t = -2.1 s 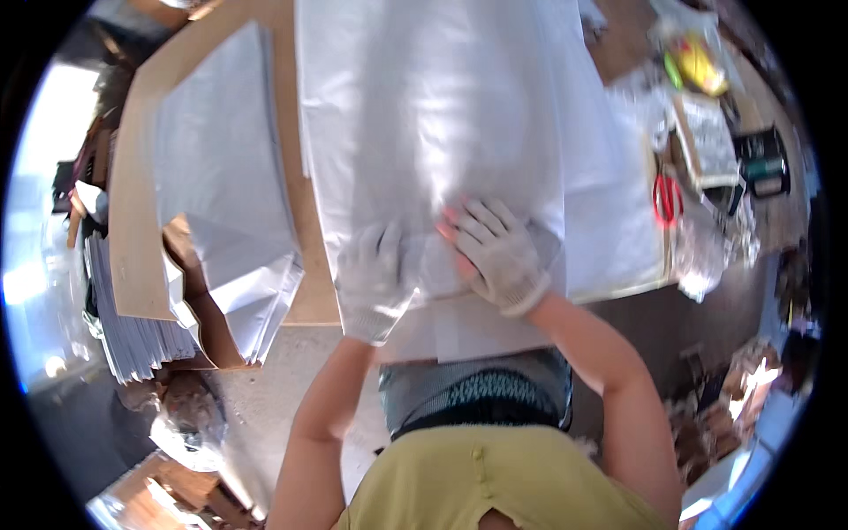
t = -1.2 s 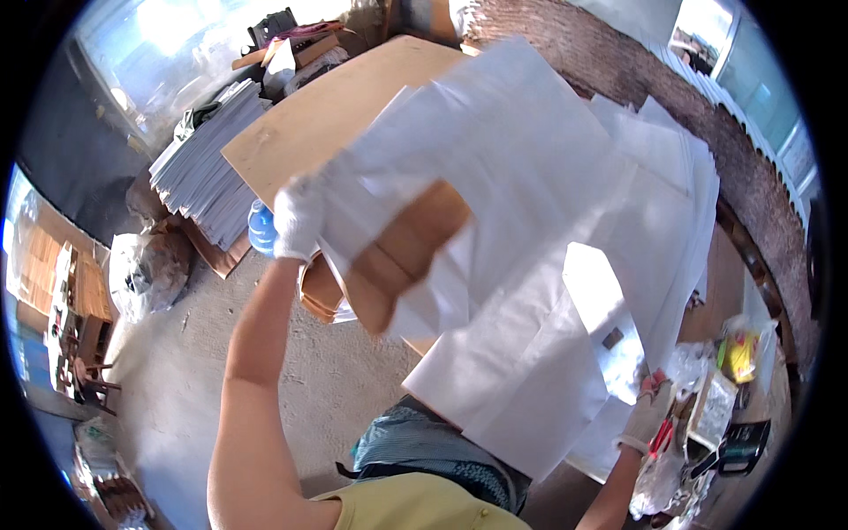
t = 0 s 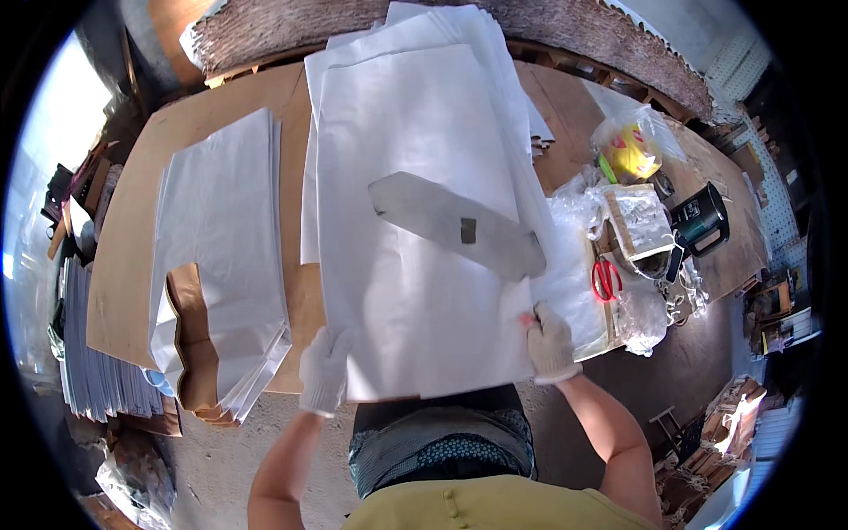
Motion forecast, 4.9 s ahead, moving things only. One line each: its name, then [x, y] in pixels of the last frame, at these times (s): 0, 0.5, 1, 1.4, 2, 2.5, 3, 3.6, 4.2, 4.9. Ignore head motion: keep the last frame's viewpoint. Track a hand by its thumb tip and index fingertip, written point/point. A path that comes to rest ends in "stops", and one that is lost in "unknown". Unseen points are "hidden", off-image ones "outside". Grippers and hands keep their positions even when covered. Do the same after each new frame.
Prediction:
flat metal template plate: [457, 225] [457, 225] [451, 296] [465, 235] [451, 249] stops
white paper sack with brown lining: [421, 219] [417, 171] [430, 268] [431, 286] [418, 282] [409, 249] [412, 239] [416, 240] [430, 244] [464, 258]
stack of white paper sacks: [421, 225] [413, 178] [424, 272] [423, 287] [447, 409] stops
left hand: [350, 335]/[348, 331] [344, 258]/[327, 244] [338, 356]/[324, 355] [332, 345]/[324, 353] [325, 378]/[341, 371] [339, 349]/[336, 355] [341, 322]/[333, 336] [404, 322]/[396, 299] [394, 323]/[388, 300] [434, 384]/[440, 358]
right hand: [526, 317]/[533, 317] [516, 238]/[529, 232] [521, 362]/[531, 322] [499, 316]/[500, 278] [540, 400]/[529, 392] [565, 297]/[557, 297] [525, 280]/[529, 292] [441, 302]/[453, 270] [507, 298]/[512, 268] [487, 339]/[489, 330]

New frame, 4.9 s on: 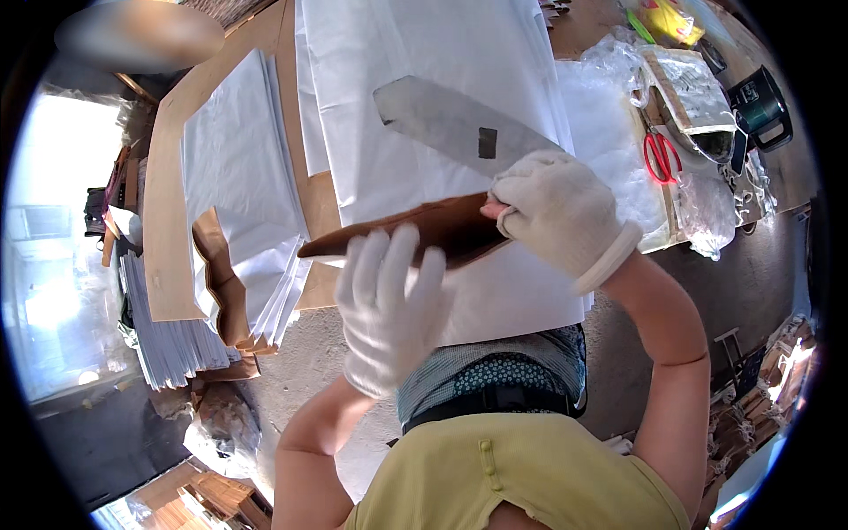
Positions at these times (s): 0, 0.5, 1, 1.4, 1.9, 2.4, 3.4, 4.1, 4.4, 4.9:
flat metal template plate: [470, 131] [470, 131] [470, 131] [470, 131] [470, 131] [470, 131] [470, 131] [505, 144] [535, 180] [459, 245]
white paper sack with brown lining: [431, 119] [448, 139] [445, 154] [444, 171] [448, 160] [450, 167] [455, 182] [449, 130] [447, 138] [457, 171]
left hand: [441, 282]/[436, 248] [520, 240]/[516, 225] [504, 253]/[503, 244] [481, 182]/[475, 180] [470, 179]/[455, 174] [329, 225]/[360, 199] [415, 239]/[385, 201] [425, 261]/[395, 224] [402, 284]/[383, 253] [384, 287]/[376, 270]
right hand: [506, 222]/[507, 211] [579, 208]/[577, 206] [549, 252]/[550, 217] [532, 260]/[534, 221] [501, 240]/[507, 189] [452, 202]/[450, 160] [482, 334]/[459, 323] [574, 175]/[595, 161] [625, 182]/[625, 162] [548, 216]/[565, 198]

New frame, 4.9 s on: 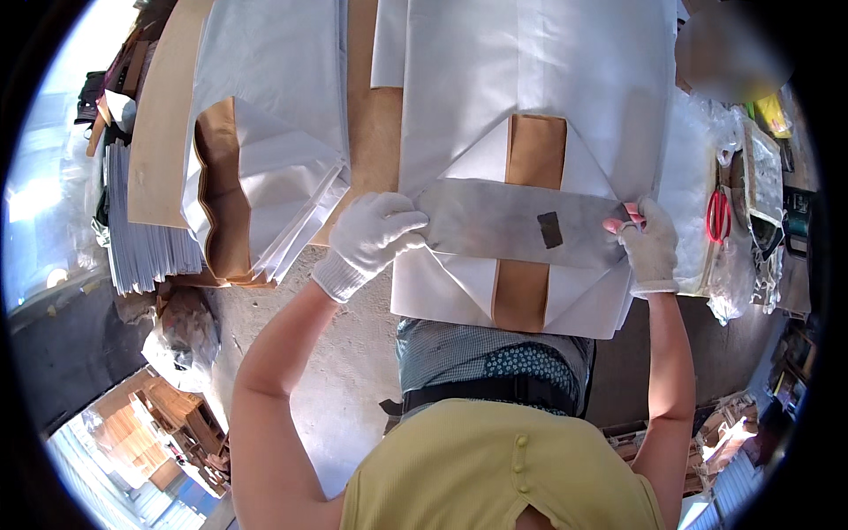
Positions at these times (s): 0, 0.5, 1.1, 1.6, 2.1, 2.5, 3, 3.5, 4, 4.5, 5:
flat metal template plate: [525, 224] [514, 223] [524, 207] [582, 210] [531, 219] [531, 219] [521, 222] [584, 114] [565, 108] stops
white paper sack with brown lining: [533, 139] [523, 148] [527, 150] [516, 129] [525, 137] [523, 136] [530, 99] [409, 74] [269, 111] [258, 113] [258, 113]
white paper sack with brown lining: hidden hidden hidden hidden hidden hidden hidden [486, 111] [486, 111] [486, 111] [522, 117]
left hand: [423, 242]/[421, 221] [446, 270]/[461, 252] [478, 252]/[473, 241] [495, 198]/[488, 180] [503, 247]/[510, 242] [513, 203]/[513, 177] [374, 228]/[383, 214] [240, 170]/[239, 164] [177, 196]/[186, 207] [391, 245]/[408, 236] [424, 231]/[411, 222]
right hand: [610, 224]/[631, 214] [601, 205]/[606, 185] [594, 270]/[600, 240] [595, 243]/[601, 176] [586, 236]/[584, 206] [527, 201]/[529, 166] [614, 245]/[623, 200] [675, 170]/[685, 152] [617, 306]/[628, 258] [644, 305]/[654, 285] [621, 283]/[622, 256]

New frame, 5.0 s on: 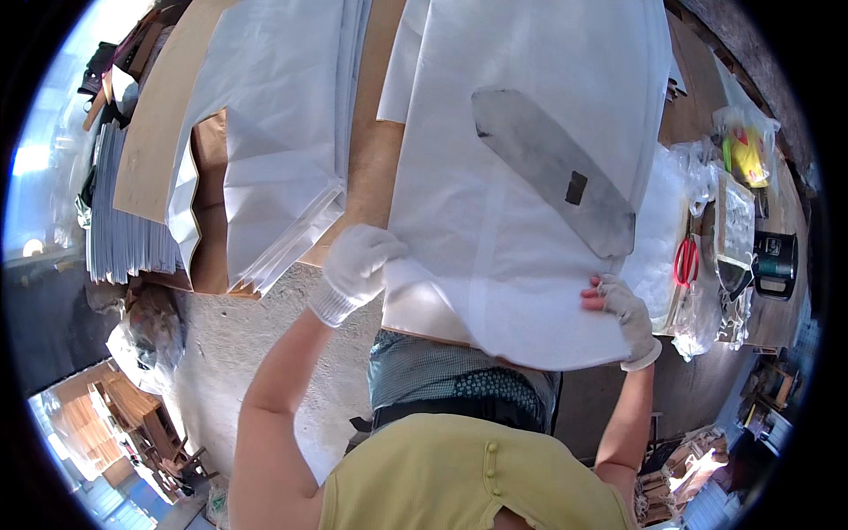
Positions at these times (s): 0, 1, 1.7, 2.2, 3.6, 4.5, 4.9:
white paper sack with brown lining: [523, 172] [531, 148] [543, 149] [580, 107] [569, 184] [534, 174] [532, 166]
left hand: [412, 261]/[400, 251] [493, 239]/[486, 198] [479, 217]/[467, 183] [521, 195]/[522, 125] [530, 281]/[535, 254] [540, 201]/[525, 195] [474, 183]/[468, 163]
right hand: [590, 322]/[592, 297] [620, 236]/[620, 241] [541, 224]/[563, 187] [622, 210]/[639, 197] [574, 295]/[588, 266] [522, 298]/[539, 253] [525, 252]/[551, 202]

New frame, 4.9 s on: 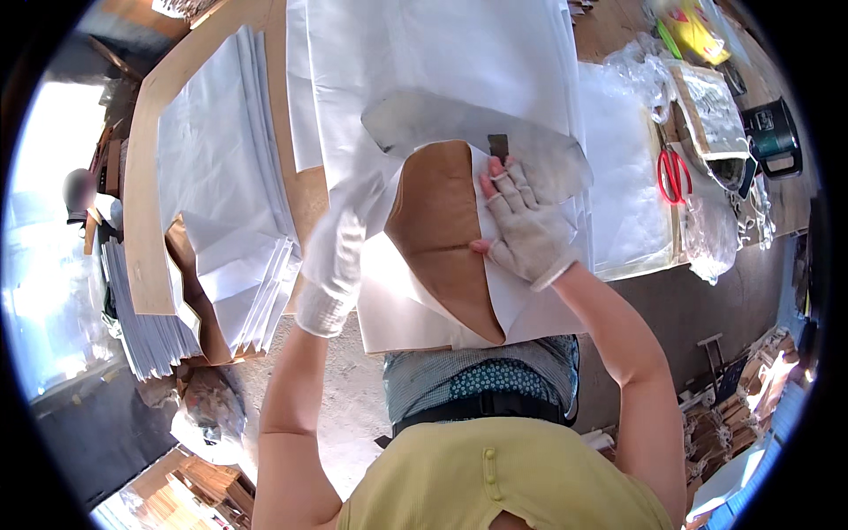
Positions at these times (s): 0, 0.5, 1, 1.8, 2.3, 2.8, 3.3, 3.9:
flat metal template plate: [477, 135] [477, 135] [477, 135] [477, 135] [491, 134] [515, 233] [459, 248] [453, 247]
white paper sack with brown lining: [444, 152] [449, 151] [447, 173] [455, 157] [450, 127] [437, 146] [446, 168] [451, 172]
left hand: [367, 203]/[378, 180] [315, 193]/[364, 187] [387, 229]/[376, 190] [439, 232]/[407, 186] [418, 258]/[393, 217] [391, 278]/[373, 245] [373, 283]/[366, 271] [419, 292]/[417, 283]
right hand: [482, 236]/[489, 176] [394, 256]/[387, 240] [469, 224]/[459, 202] [501, 269]/[485, 232] [571, 173]/[591, 144] [616, 215]/[618, 194] [562, 232]/[573, 209] [553, 249]/[547, 211]

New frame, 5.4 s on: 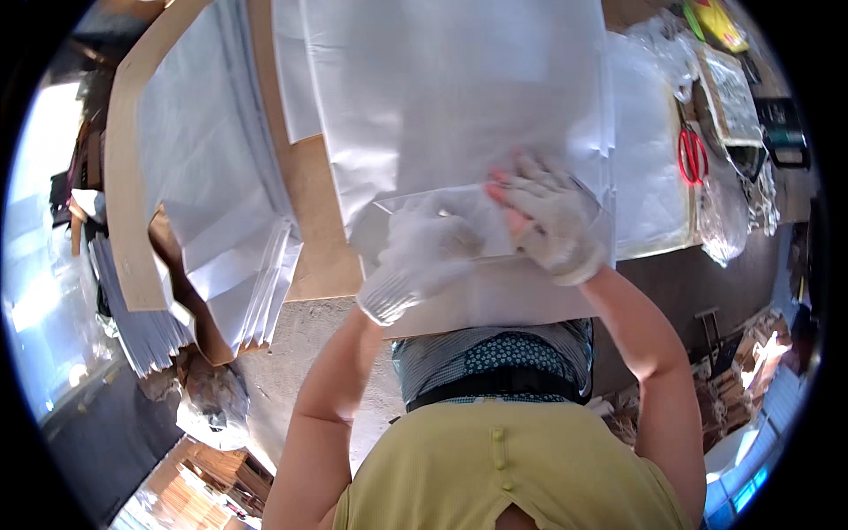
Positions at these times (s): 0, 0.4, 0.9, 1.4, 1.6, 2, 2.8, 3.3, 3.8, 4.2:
flat metal template plate: [477, 223] [477, 223] [473, 219] [520, 102] [493, 82] stops
white paper sack with brown lining: [457, 126] [464, 135] [453, 62] [363, 104] [197, 164] [229, 174] [214, 190] stops
white paper sack with brown lining: hidden hidden hidden [430, 107] [430, 107] [430, 107] [457, 77] [459, 87] [459, 89] [466, 95]
left hand: [468, 248]/[471, 240] [462, 205]/[450, 173] [340, 257]/[350, 234] [215, 256]/[215, 249] [132, 288]/[148, 288] [162, 287]/[153, 296] [372, 205]/[371, 230] [371, 194]/[362, 191] [453, 193]/[427, 162] [450, 199]/[424, 166]
right hand: [518, 218]/[501, 185] [480, 201]/[471, 163] [584, 215]/[585, 178] [635, 116]/[636, 92] [654, 115]/[666, 84] [609, 278]/[606, 230] [664, 171]/[649, 159] [600, 141]/[603, 133] [528, 154]/[539, 111] [544, 162]/[547, 123]

